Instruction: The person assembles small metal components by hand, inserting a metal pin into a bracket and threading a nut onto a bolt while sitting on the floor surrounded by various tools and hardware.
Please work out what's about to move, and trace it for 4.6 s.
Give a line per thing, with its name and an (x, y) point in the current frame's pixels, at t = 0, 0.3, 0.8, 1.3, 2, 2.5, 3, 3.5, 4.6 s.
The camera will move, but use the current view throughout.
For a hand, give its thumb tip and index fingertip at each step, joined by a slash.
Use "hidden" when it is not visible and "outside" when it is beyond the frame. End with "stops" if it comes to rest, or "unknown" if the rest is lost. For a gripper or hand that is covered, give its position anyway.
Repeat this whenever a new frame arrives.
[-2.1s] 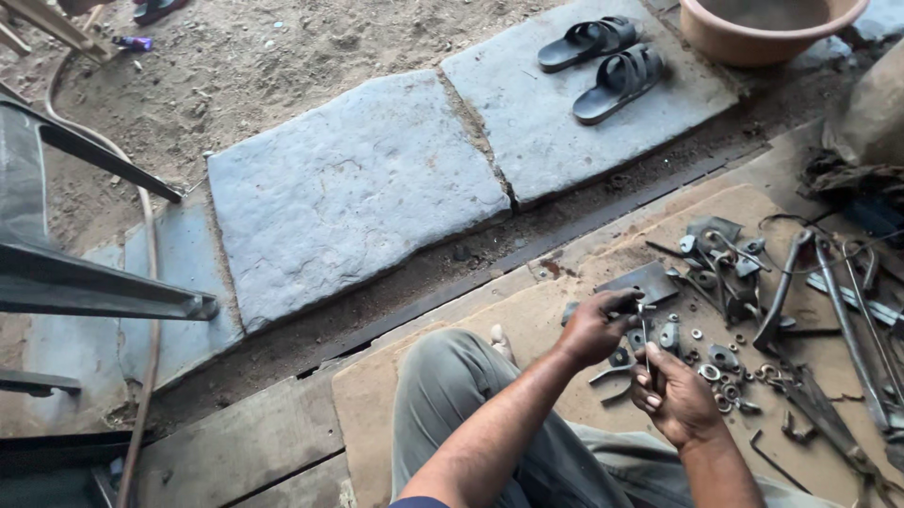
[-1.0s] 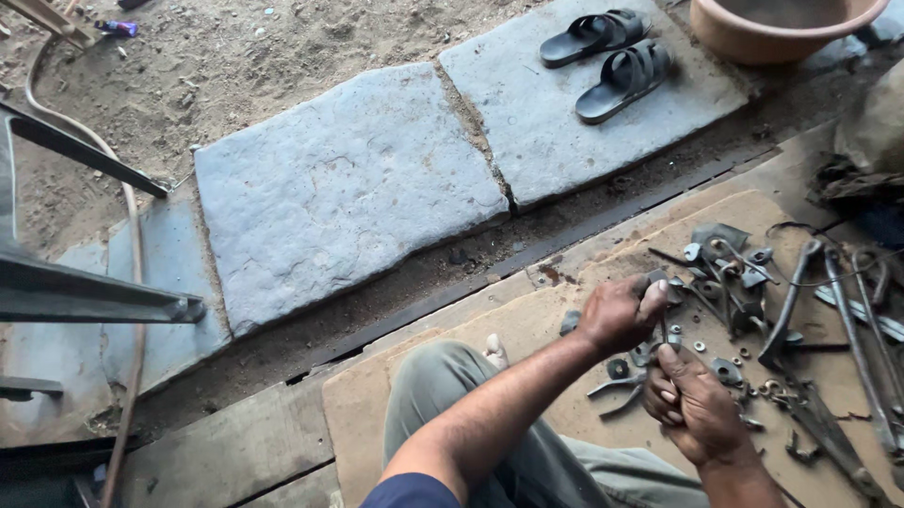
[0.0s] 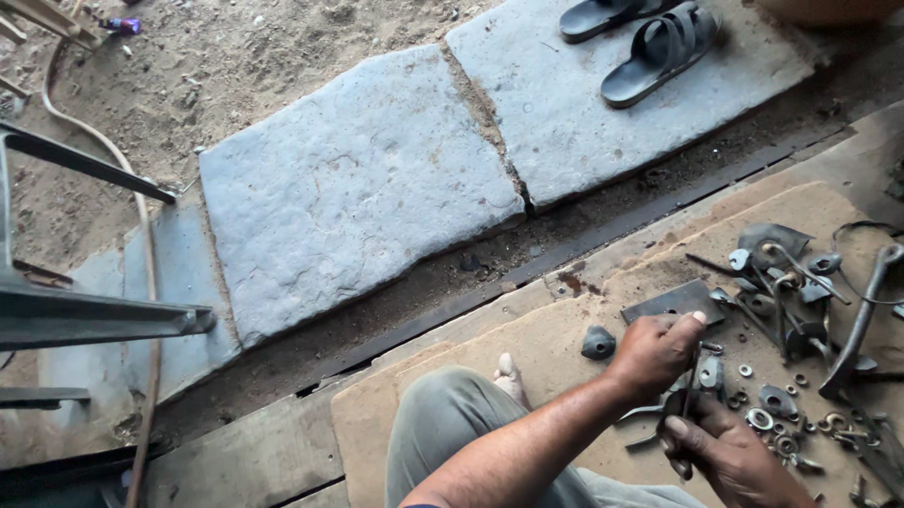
small steel spanner: (692, 387) (696, 397) (746, 400) (738, 394) (728, 409) (728, 409) (713, 393) (739, 391) (733, 427)
small metal bracket with bolt and nut: (699, 341) (701, 351) (724, 398) (707, 311) (727, 347) (720, 345) (720, 329) (731, 364) (736, 360)
left hand: (698, 316)/(689, 355) (709, 335)/(693, 373) (732, 395)/(701, 432) (698, 295)/(691, 331) (732, 314)/(716, 352) (724, 332)/(720, 338) (735, 326)/(713, 350) (743, 344)/(727, 383) (745, 319)/(722, 358)
right hand: (679, 425)/(670, 417) (681, 424)/(677, 404) (752, 405)/(738, 375) (727, 420)/(716, 417) (720, 431)/(696, 426) (735, 419)/(711, 430) (709, 417)/(685, 423) (724, 411)/(719, 384) (725, 441)/(696, 433)

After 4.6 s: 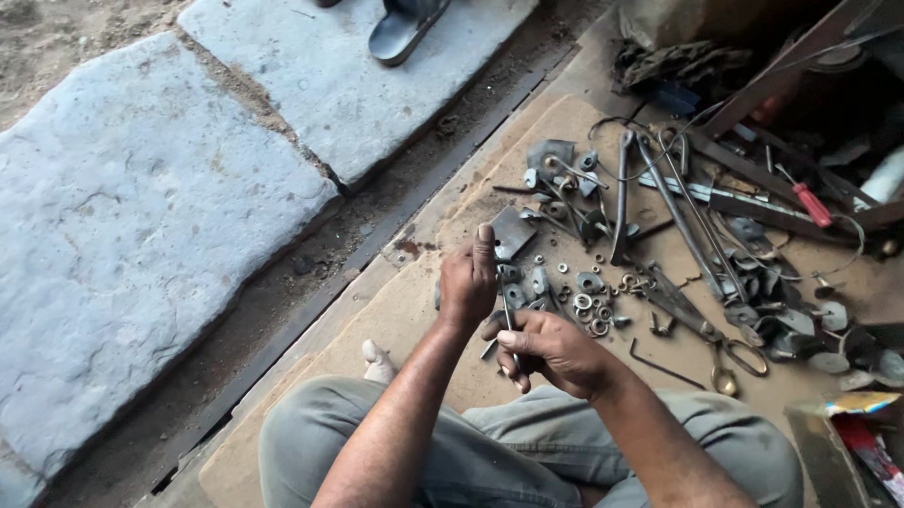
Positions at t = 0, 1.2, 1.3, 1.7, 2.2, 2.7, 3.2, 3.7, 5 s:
small steel spanner: (508, 319) (538, 299) (522, 304) (513, 300) (515, 305) (541, 297) (511, 277) (518, 282) (521, 269)
small metal bracket with bolt and nut: (496, 264) (493, 250) (491, 247) (497, 253) (506, 256) (506, 254) (480, 245) (494, 261) (463, 234)
left hand: (485, 228)/(489, 266) (478, 231)/(484, 253) (476, 224)/(485, 260) (487, 220)/(489, 264) (501, 225)/(498, 272) (496, 221)/(498, 267) (484, 223)/(481, 240) (508, 247)/(491, 264) (477, 226)/(467, 242)
right hand: (506, 334)/(488, 338) (526, 322)/(519, 324) (521, 324)/(516, 332) (514, 317)/(495, 325) (510, 324)/(505, 330) (539, 320)/(544, 314) (516, 297)/(516, 297) (520, 297)/(523, 289) (528, 284)/(517, 293)

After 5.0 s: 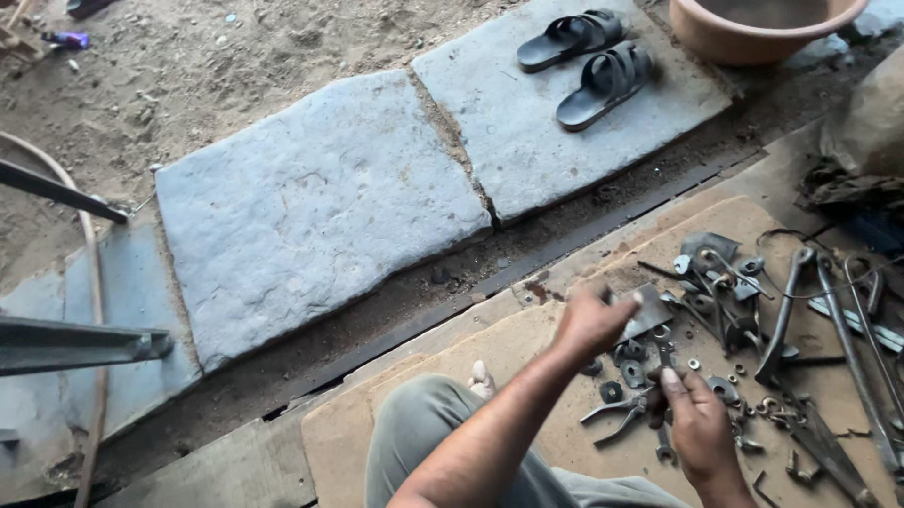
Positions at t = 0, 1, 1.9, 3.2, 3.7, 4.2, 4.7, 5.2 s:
small steel spanner: (665, 358) (667, 359) (666, 376) (682, 363) (663, 361) (683, 370) (684, 370) (690, 375)
small metal bracket with bolt and nut: (620, 301) (650, 327) (655, 337) (584, 256) (643, 298) (658, 311) (648, 307) (682, 323)
left hand: (638, 298)/(620, 310) (660, 323)/(654, 323) (668, 328)/(669, 326) (586, 259)/(580, 241) (655, 303)/(651, 299) (661, 311)/(661, 300) (636, 298)/(639, 310) (679, 313)/(686, 324)
right hand: (669, 376)/(653, 380) (671, 371)/(657, 369) (678, 370)/(652, 370) (693, 375)/(671, 377) (677, 384)/(660, 371) (687, 381)/(671, 381) (683, 375)/(666, 387) (684, 378)/(668, 379)

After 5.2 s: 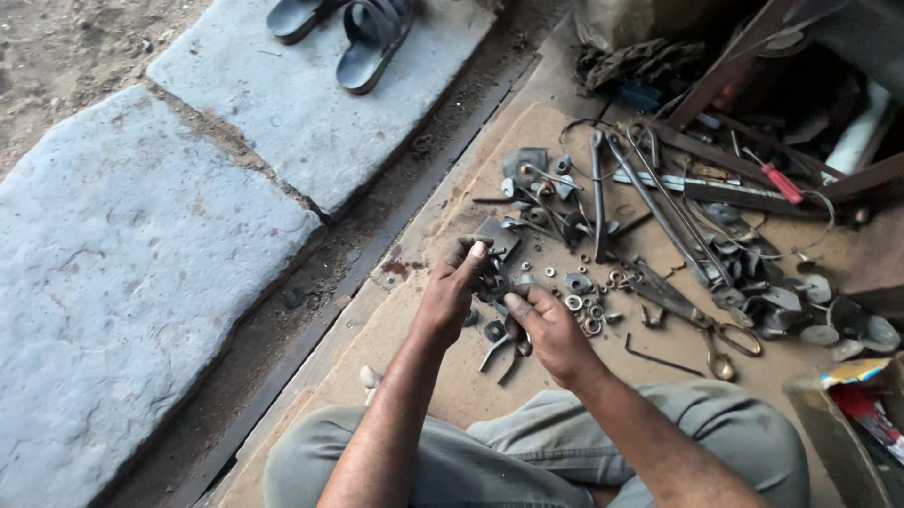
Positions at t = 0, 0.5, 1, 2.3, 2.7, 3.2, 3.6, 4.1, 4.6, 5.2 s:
small steel spanner: (514, 294) (506, 294) (494, 300) (501, 305) (502, 312) (523, 301) (528, 313) (506, 331) (501, 322) (492, 312)
small metal bracket with bolt and nut: (489, 253) (488, 256) (465, 264) (471, 264) (494, 269) (502, 280) (487, 276) (488, 269) (494, 275) (480, 276)
left hand: (481, 246)/(494, 251) (489, 259)/(487, 251) (466, 258)/(464, 259) (473, 257)/(472, 260) (491, 259)/(494, 268) (500, 267)/(498, 290) (486, 257)/(487, 274) (481, 256)/(484, 271) (490, 264)/(491, 265) (477, 261)/(477, 283)
right hand: (510, 299)/(500, 306) (506, 298)/(496, 304) (497, 320)/(494, 336) (495, 335)/(492, 338) (497, 342)/(492, 342) (524, 313)/(522, 301) (525, 327)/(527, 308) (499, 348)/(487, 349) (499, 344)/(491, 345) (488, 340)/(489, 334)

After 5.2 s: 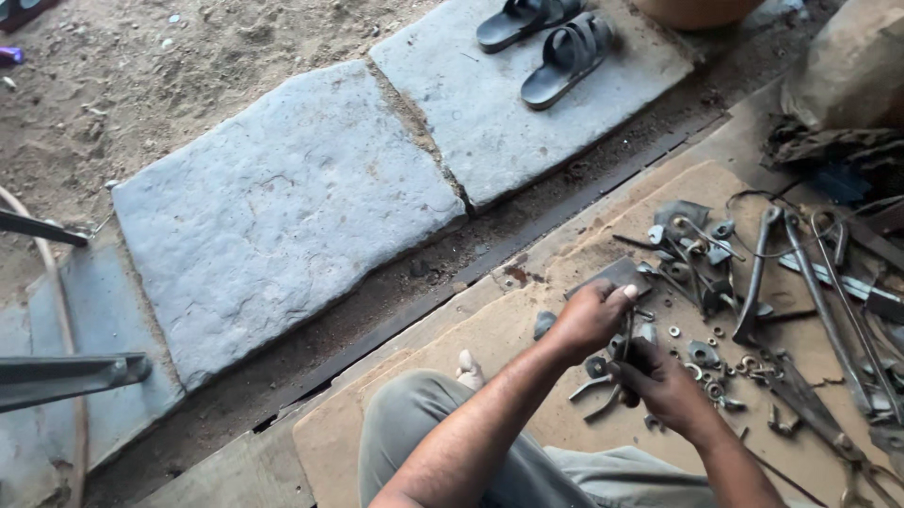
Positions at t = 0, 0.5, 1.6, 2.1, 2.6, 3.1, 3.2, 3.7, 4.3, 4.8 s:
small steel spanner: (626, 343) (665, 336) (645, 349) (635, 341) (641, 336) (661, 343) (654, 347) (658, 359) (655, 353) (648, 348)
small metal bracket with bolt and nut: (631, 303) (644, 329) (638, 303) (636, 292) (639, 303) (637, 282) (638, 283) (657, 306) (652, 305) (639, 295)
left hand: (636, 288)/(624, 309) (648, 320)/(631, 343) (643, 295)/(636, 282) (641, 291)/(627, 291) (643, 292)/(638, 314) (638, 281)/(633, 285) (641, 278)/(636, 282) (657, 290)/(652, 297) (653, 303)/(647, 294) (645, 295)/(635, 290)
right hand: (614, 368)/(614, 363) (671, 343)/(667, 328) (644, 359)/(628, 366) (632, 357)/(622, 365) (627, 358)/(634, 356) (647, 361)/(660, 356) (638, 367)/(634, 368) (652, 372)/(629, 380) (659, 359)/(636, 366) (657, 357)/(634, 366)

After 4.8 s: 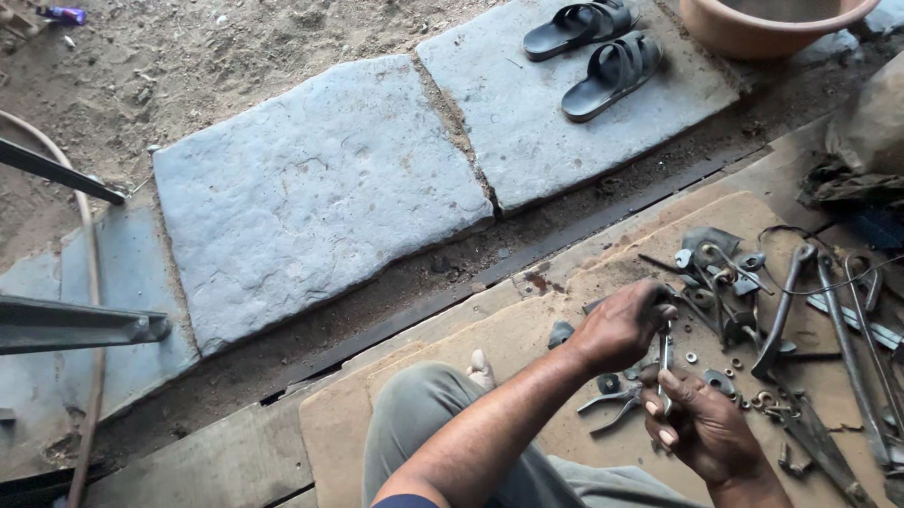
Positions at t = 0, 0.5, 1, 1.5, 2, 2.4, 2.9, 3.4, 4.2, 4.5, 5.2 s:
small steel spanner: (665, 365) (672, 366) (675, 367) (680, 366) (674, 363) (676, 365) (669, 364) (700, 364) (742, 331) (748, 326) (750, 306)
small metal bracket with bolt and nut: (664, 310) (669, 316) (673, 313) (679, 313) (682, 316) (685, 322) (683, 322) (693, 345) (709, 337) (710, 340) (707, 325)
left hand: (671, 312)/(660, 305) (674, 319)/(669, 308) (676, 318)/(674, 301) (681, 315)/(675, 301) (686, 306)/(690, 312) (689, 313)/(682, 314) (689, 306)/(677, 320) (703, 335)/(686, 350) (719, 341)/(701, 337) (704, 343)/(697, 338) (708, 324)/(689, 320)
right hand: (674, 376)/(648, 381) (688, 376)/(657, 378) (688, 375)/(657, 378) (688, 373)/(658, 378) (663, 380)/(648, 383) (662, 380)/(647, 382) (648, 395)/(646, 386) (685, 374)/(695, 369) (764, 329)/(741, 312) (765, 298)/(762, 299) (758, 282)/(766, 273)

